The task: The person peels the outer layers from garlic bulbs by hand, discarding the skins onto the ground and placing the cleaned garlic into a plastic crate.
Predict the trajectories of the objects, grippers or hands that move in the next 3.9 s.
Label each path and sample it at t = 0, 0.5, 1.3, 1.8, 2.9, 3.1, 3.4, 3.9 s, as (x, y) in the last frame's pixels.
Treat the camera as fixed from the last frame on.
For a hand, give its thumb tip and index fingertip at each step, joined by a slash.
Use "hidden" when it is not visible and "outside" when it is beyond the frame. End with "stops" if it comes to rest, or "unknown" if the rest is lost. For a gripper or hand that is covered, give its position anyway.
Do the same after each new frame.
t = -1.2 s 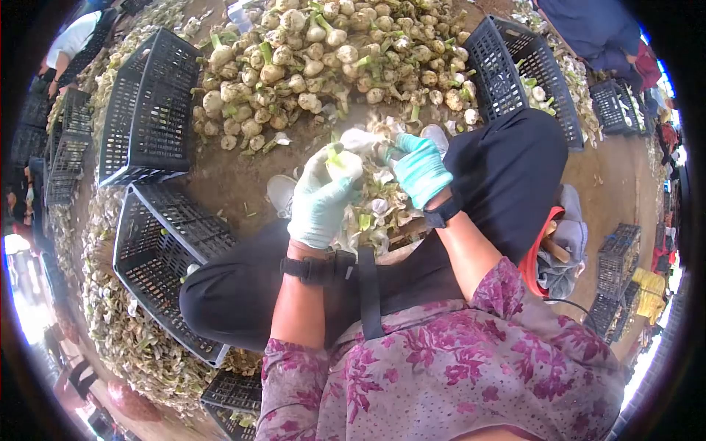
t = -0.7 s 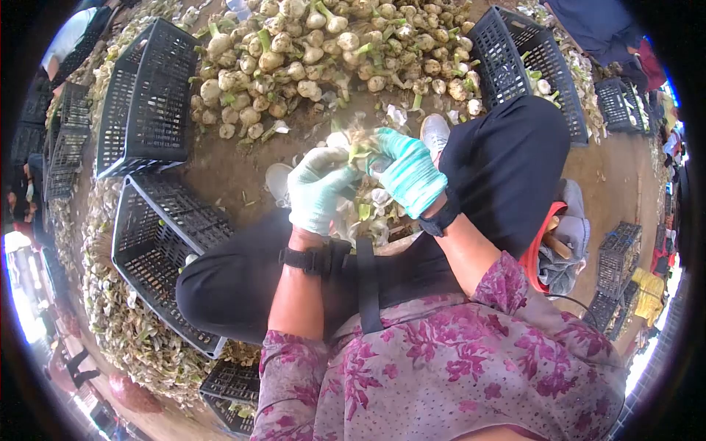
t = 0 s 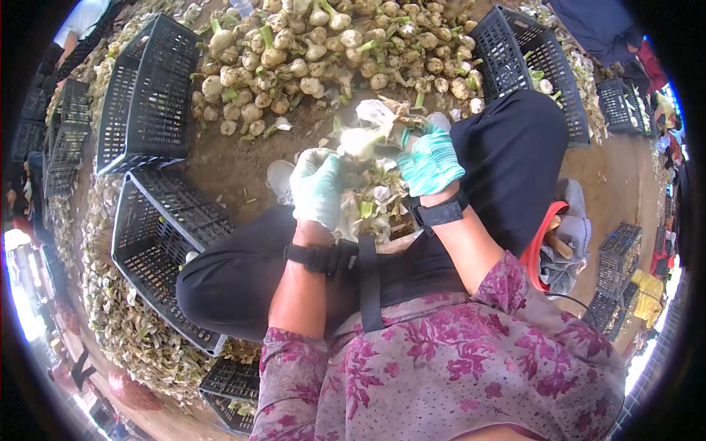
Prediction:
white garlic bulb with green stem: (356, 141) (362, 135) (359, 141) (360, 138) (347, 153) (353, 154) (357, 159) (359, 155)
left hand: (337, 159)/(335, 153) (356, 159)/(358, 144) (340, 161)/(337, 143) (345, 162)/(344, 158) (344, 164)/(344, 131) (350, 164)/(349, 137) (352, 168)/(354, 143) (357, 166)/(352, 136)
right hand: (412, 130)/(396, 120) (392, 134)/(397, 117) (396, 135)/(394, 125) (402, 129)/(398, 117) (372, 150)/(372, 146) (375, 161)/(383, 148) (382, 161)/(385, 151) (388, 165)/(390, 151)

